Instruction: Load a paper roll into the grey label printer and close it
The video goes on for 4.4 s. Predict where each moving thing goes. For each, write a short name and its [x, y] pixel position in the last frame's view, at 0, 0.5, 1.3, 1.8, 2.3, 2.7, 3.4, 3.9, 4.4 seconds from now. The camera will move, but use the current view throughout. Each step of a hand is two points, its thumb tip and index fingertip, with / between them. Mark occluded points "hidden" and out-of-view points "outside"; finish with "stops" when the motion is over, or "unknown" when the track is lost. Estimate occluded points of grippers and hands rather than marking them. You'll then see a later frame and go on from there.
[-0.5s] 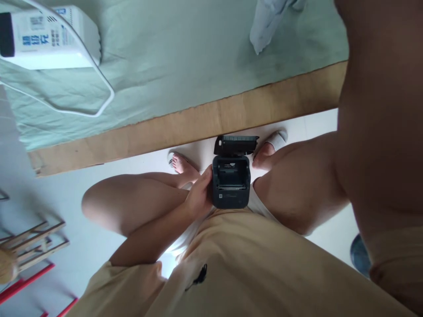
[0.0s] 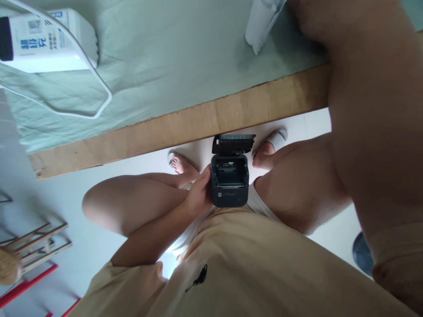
white paper roll with narrow core: [249, 122] [228, 183] [233, 167] [228, 173] [232, 174] [230, 175] [229, 193] [230, 191] [231, 177]
left hand: [212, 164]/[223, 164] [220, 171]/[222, 169] [226, 168]/[228, 168] [219, 166]/[224, 166] [237, 188]/[225, 166] [235, 189]/[223, 165] [228, 182]/[221, 163] [218, 164]/[223, 168] [218, 165]/[222, 170]

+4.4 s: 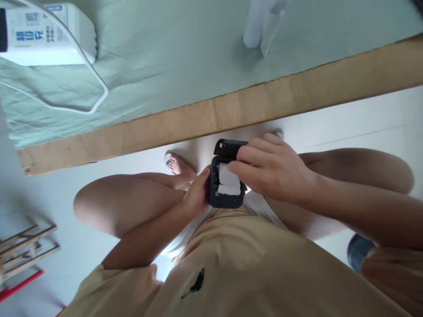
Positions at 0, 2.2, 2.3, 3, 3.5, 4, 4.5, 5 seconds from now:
white paper roll with wide black core: [259, 23] hidden hidden [266, 46] [219, 166] [217, 168] [221, 171] [223, 178]
white paper roll with narrow core: [229, 177] hidden hidden hidden [300, 23] stops
left hand: [215, 165]/[219, 170] [210, 165]/[221, 165] [210, 164]/[221, 164] [208, 164]/[218, 165] [208, 162]/[214, 164] [209, 162]/[213, 162] [224, 181]/[216, 164] [228, 186]/[219, 166]

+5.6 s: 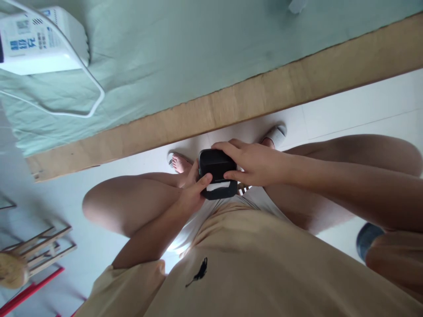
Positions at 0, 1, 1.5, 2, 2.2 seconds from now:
dark grey label printer: [218, 174] [227, 181] stops
white paper roll with wide black core: [218, 186] [223, 189] [221, 186] [229, 173] [226, 173]
left hand: [211, 170]/[211, 158] [216, 164]/[219, 165] [214, 160]/[216, 168] stops
right hand: [225, 172]/[211, 146] [227, 185]/[209, 173] [238, 183]/[233, 187] [244, 156]/[245, 168] [239, 161]/[242, 170]

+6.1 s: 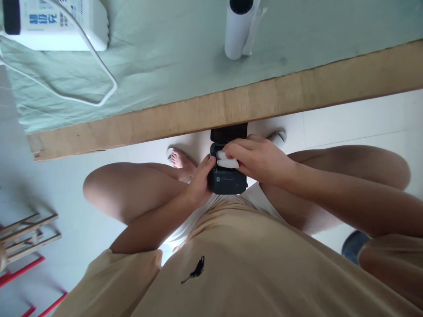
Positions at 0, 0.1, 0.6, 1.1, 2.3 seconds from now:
dark grey label printer: [228, 171] [227, 171] [227, 172] [224, 172] [236, 188]
white paper roll with narrow core: [227, 159] [226, 161] [225, 158] [224, 157] [237, 190]
left hand: [216, 153]/[221, 157] [216, 154]/[220, 157] [217, 155]/[220, 157] [210, 153]/[217, 156] [242, 195]/[230, 175]
right hand: [234, 156]/[228, 159] [232, 157]/[227, 161] [233, 155]/[221, 151] [230, 156]/[228, 159] [256, 163]/[258, 165]

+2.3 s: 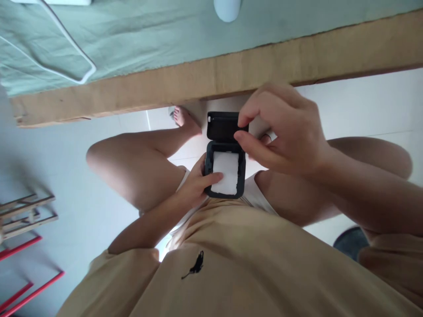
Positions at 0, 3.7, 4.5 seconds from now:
dark grey label printer: [225, 169] outside outside
white paper roll with narrow core: [225, 171] [224, 17] [223, 48]
left hand: [229, 174]/[220, 156] outside [220, 6]/outside
right hand: [240, 130]/[242, 133] outside [248, 17]/outside

